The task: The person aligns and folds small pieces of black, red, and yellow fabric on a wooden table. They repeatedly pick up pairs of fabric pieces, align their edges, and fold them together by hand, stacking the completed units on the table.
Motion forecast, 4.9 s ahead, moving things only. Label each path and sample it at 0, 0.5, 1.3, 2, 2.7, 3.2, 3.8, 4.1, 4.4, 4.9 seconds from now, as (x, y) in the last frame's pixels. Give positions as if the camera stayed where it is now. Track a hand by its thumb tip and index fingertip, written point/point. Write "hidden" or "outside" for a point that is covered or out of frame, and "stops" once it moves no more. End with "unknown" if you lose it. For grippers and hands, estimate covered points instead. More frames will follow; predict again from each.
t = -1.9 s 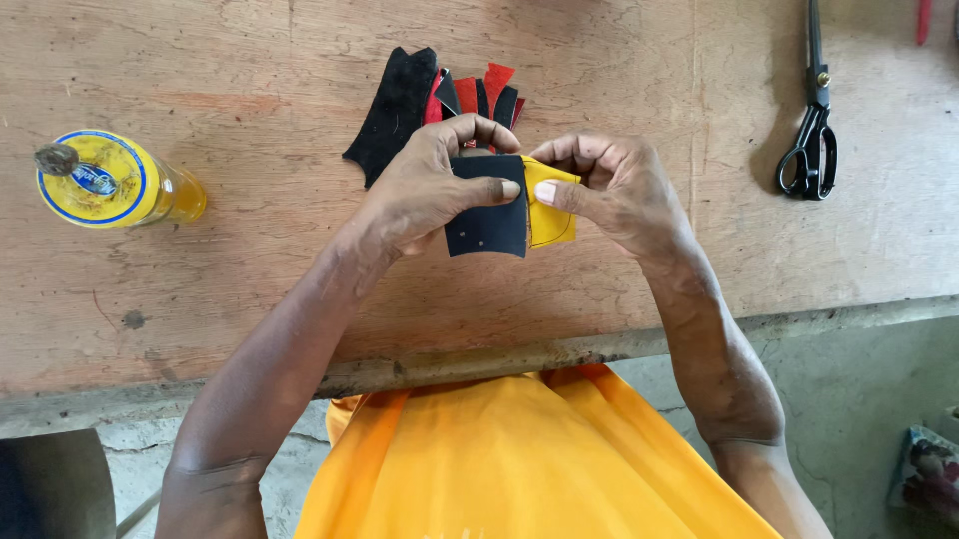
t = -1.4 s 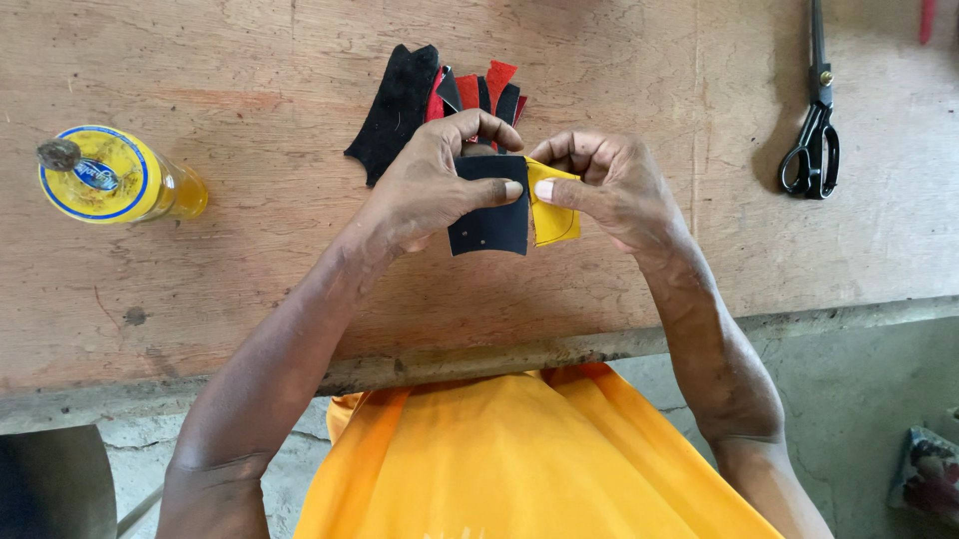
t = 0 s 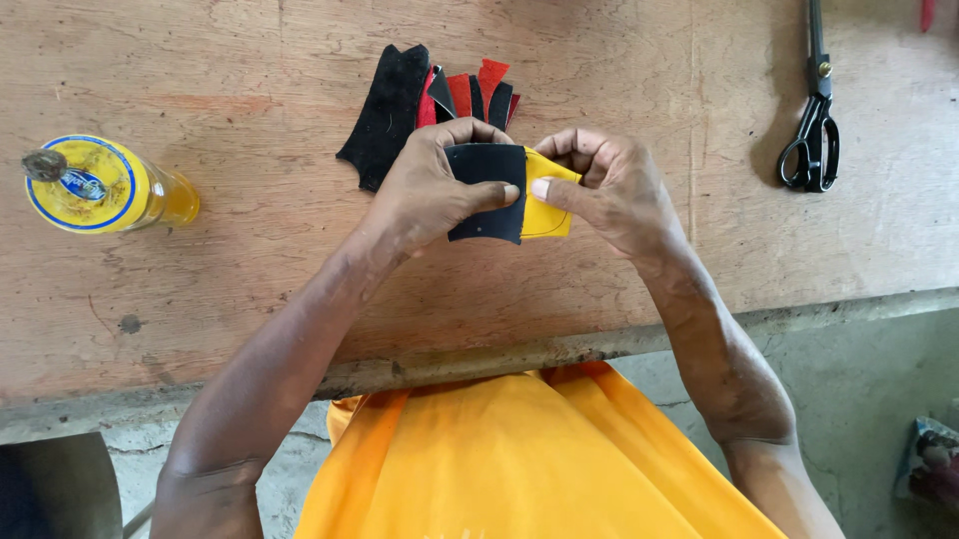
black fabric piece with small dots: (489, 192) (492, 196) (491, 198) (505, 225) (578, 171) (574, 189) (578, 183) stops
yellow fabric piece: (550, 198) (554, 201) (547, 202) (560, 213) (511, 153) (506, 185) (513, 173) stops
left hand: (518, 194)/(515, 153) (516, 186)/(516, 164) (516, 183)/(519, 163) (537, 192)/(518, 177) (524, 187)/(524, 132) (525, 201)/(528, 155) (528, 189)/(506, 142) (527, 194)/(517, 148) (528, 185)/(522, 162) (527, 197)/(524, 153)
right hand: (537, 186)/(532, 158) (546, 190)/(544, 164) (547, 160)/(531, 166) (546, 174)/(541, 175) (571, 183)/(578, 140) (546, 206)/(561, 155) (548, 191)/(560, 147) (554, 198)/(562, 148) (563, 187)/(598, 155) (548, 198)/(574, 150)

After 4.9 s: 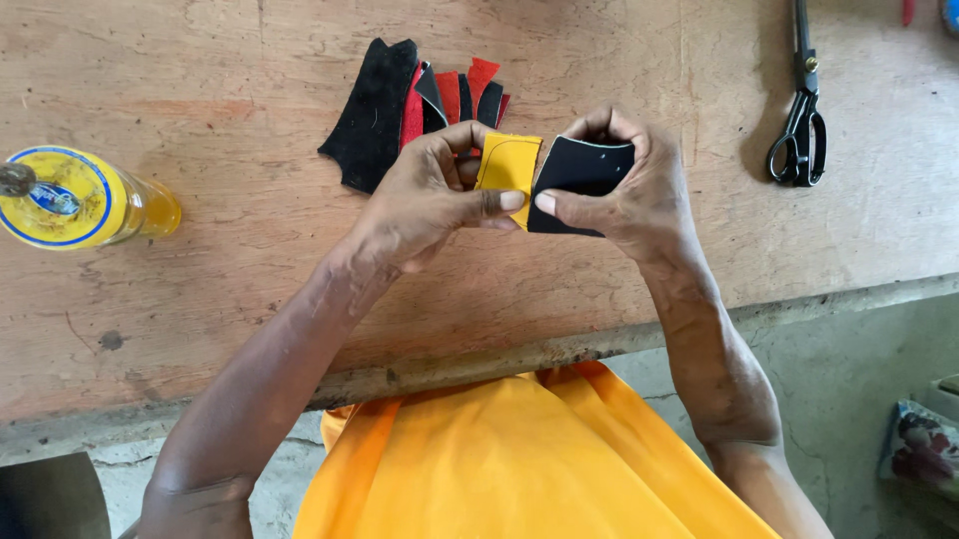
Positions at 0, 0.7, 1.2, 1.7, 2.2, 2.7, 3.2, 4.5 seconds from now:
black fabric piece with small dots: (578, 183) (573, 175) (572, 176) (567, 177) (569, 176) (566, 170) (564, 167) (563, 185)
yellow fabric piece: (508, 174) (503, 159) (504, 164) (501, 164) (500, 161) (497, 154) (495, 150) (497, 179)
left hand: (519, 198)/(515, 153) (518, 186)/(504, 131) (520, 187)/(517, 134) (518, 183)/(509, 129) (514, 175)/(507, 112) (508, 164)/(498, 118) (507, 155)/(493, 113) (508, 166)/(507, 120)
right hand: (540, 199)/(566, 149) (529, 188)/(566, 136) (540, 181)/(556, 143) (532, 181)/(555, 142) (536, 178)/(552, 139) (531, 172)/(554, 138) (534, 169)/(552, 131) (533, 174)/(541, 142)

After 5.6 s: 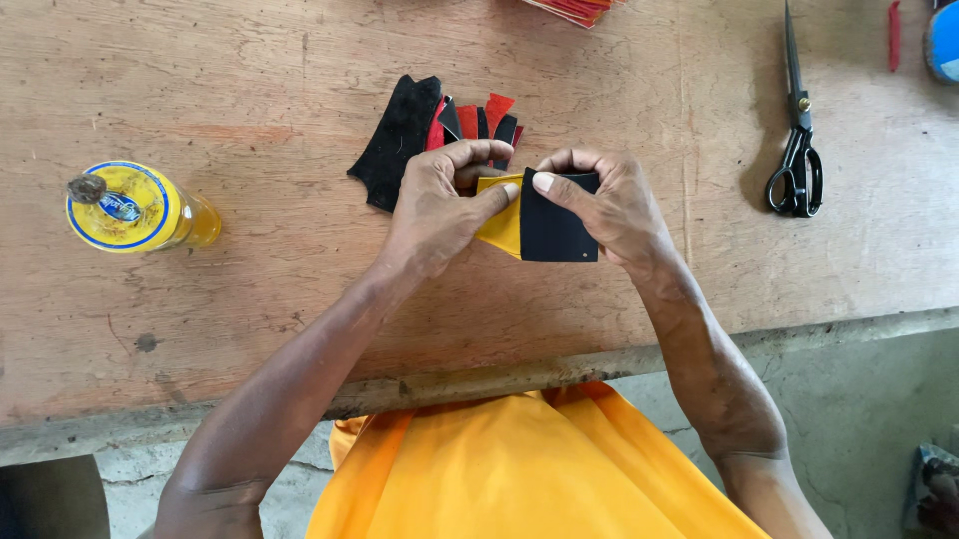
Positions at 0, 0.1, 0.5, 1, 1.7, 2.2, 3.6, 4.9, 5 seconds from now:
black fabric piece with small dots: (559, 219) (559, 221) (539, 229) (559, 231) (556, 233) (553, 231) (567, 217) (559, 214) (572, 209)
left hand: (517, 188)/(512, 151) (515, 191)/(510, 155) (514, 196)/(513, 171) (518, 187)/(526, 192) (522, 187)/(526, 187) (519, 184)/(521, 189) (532, 208)/(534, 169) (521, 225)/(526, 187) (532, 220)/(535, 193)
right hand: (540, 184)/(538, 179) (537, 185)/(538, 180) (526, 191)/(526, 185) (541, 191)/(543, 187) (541, 185)/(544, 189) (540, 188)/(541, 189) (551, 176)/(545, 180) (531, 228)/(554, 187) (546, 224)/(571, 180)

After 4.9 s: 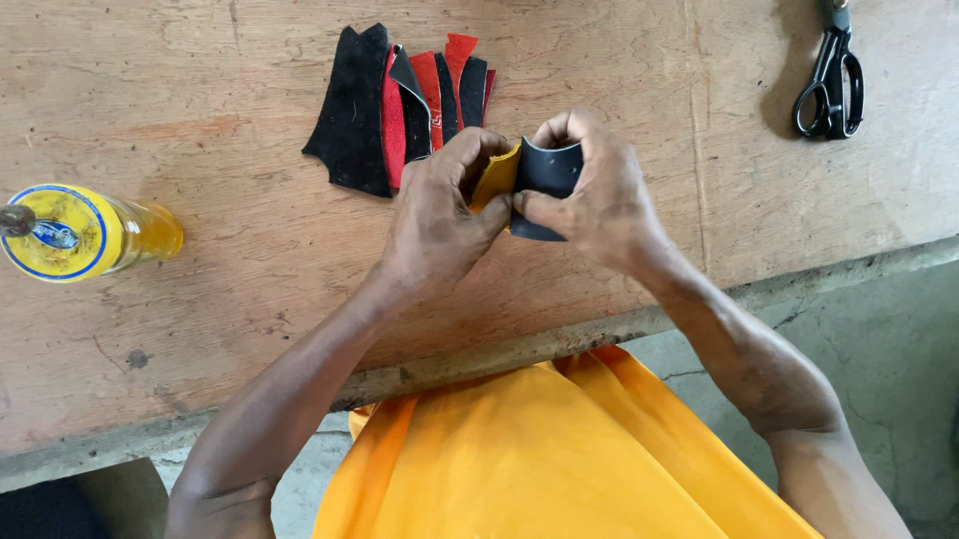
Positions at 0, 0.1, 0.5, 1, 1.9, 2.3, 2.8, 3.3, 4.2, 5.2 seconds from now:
black fabric piece with small dots: (547, 180) (560, 173) (569, 179) (573, 184) (582, 178) (536, 225) (526, 230) (507, 238) (498, 264) outside
yellow fabric piece: (496, 178) (494, 172) (497, 176) (500, 181) (517, 156) (535, 152) (542, 161) (525, 164) (543, 215) outside
left hand: (504, 197)/(505, 154) (515, 191)/(514, 160) (515, 194)/(519, 168) (520, 195)/(524, 174) (518, 190)/(527, 136) (501, 171)/(508, 125) (501, 188)/(517, 150) (542, 211)/(520, 131) (513, 226)/(530, 150) (286, 61)/(273, 15)
right hand: (517, 199)/(540, 150) (532, 194)/(557, 140) (538, 195)/(559, 152) (542, 189)/(553, 152) (569, 148)/(571, 150) (578, 205)/(569, 162) (562, 197)/(557, 183) (540, 204)/(543, 181) (532, 243)/(539, 195) outside

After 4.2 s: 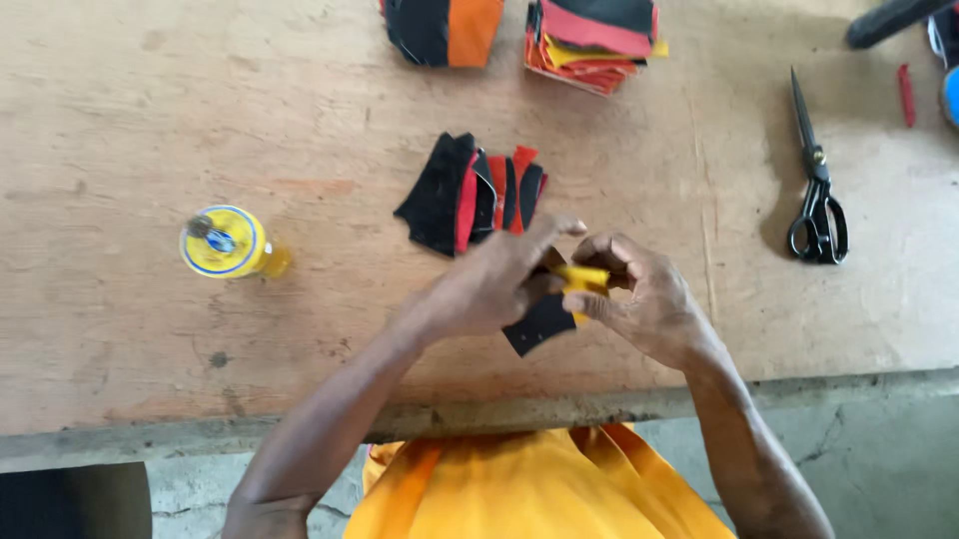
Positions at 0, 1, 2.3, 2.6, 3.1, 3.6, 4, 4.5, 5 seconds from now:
black fabric piece with small dots: (539, 320) outside (427, 8) stops
yellow fabric piece: (581, 281) outside (479, 8) stops
black pointed fabric piece: (530, 192) (530, 192) (556, 160) (582, 148) (561, 190) (540, 174) (512, 129) (532, 169) (531, 206)
dark red fabric piece: (542, 186) (542, 186) (597, 154) (597, 173) (581, 206) (577, 202) (597, 255) (605, 214) (586, 206)
left hand: (556, 286)/(573, 225) (403, 151)/(401, 122) (518, 170)/(509, 142) (542, 169)/(532, 107) (545, 183)/(537, 167) (525, 173)/(531, 146) (469, 130)/(480, 122) (521, 180)/(509, 101) (533, 202)/(531, 157)
right hand: (571, 302)/(578, 263) outside (567, 150)/(587, 137) (600, 141)/(613, 131) (563, 197)/(578, 173) (580, 215)/(590, 193) (616, 262)/(615, 244) (624, 200)/(615, 169) (597, 193)/(596, 173)

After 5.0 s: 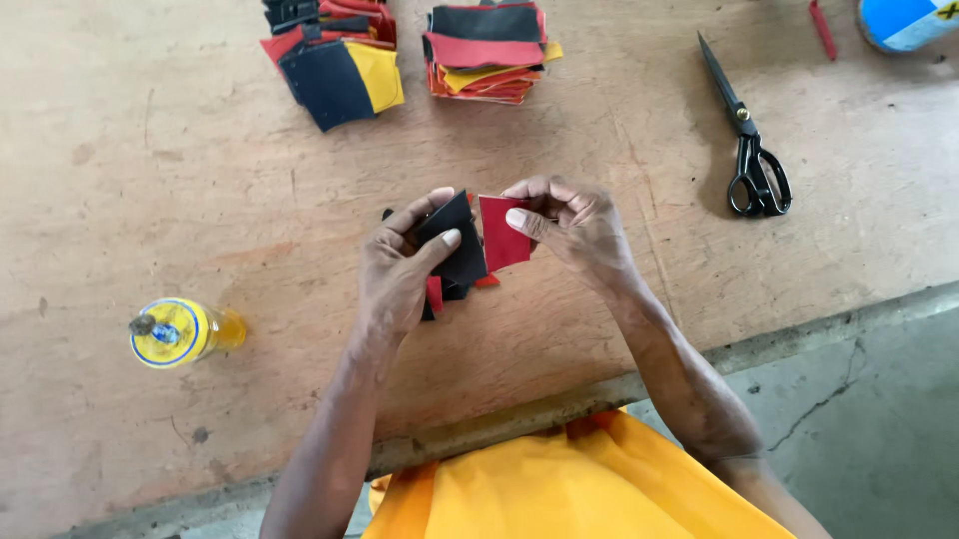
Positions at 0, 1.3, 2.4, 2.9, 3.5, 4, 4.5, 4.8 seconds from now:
black pointed fabric piece: (454, 240) (442, 256) (443, 261) (446, 266) (448, 276) (445, 284) (441, 264) (441, 265)
dark red fabric piece: (506, 231) (488, 246) (487, 251) (486, 258) (486, 269) (473, 277) (480, 258) (482, 262)
left hand: (455, 236)/(448, 195) (458, 237)/(456, 210) (462, 240)/(459, 211) (464, 246)/(461, 223) (469, 254)/(465, 236) (472, 243)/(472, 233) (473, 255)/(467, 229) (472, 255)/(470, 225)
right hand: (511, 218)/(508, 200) (494, 223)/(493, 208) (492, 229)/(490, 215) (490, 240)/(489, 224) (480, 242)/(483, 242) (478, 244)/(481, 243) (491, 251)/(492, 229) (492, 248)/(491, 236)

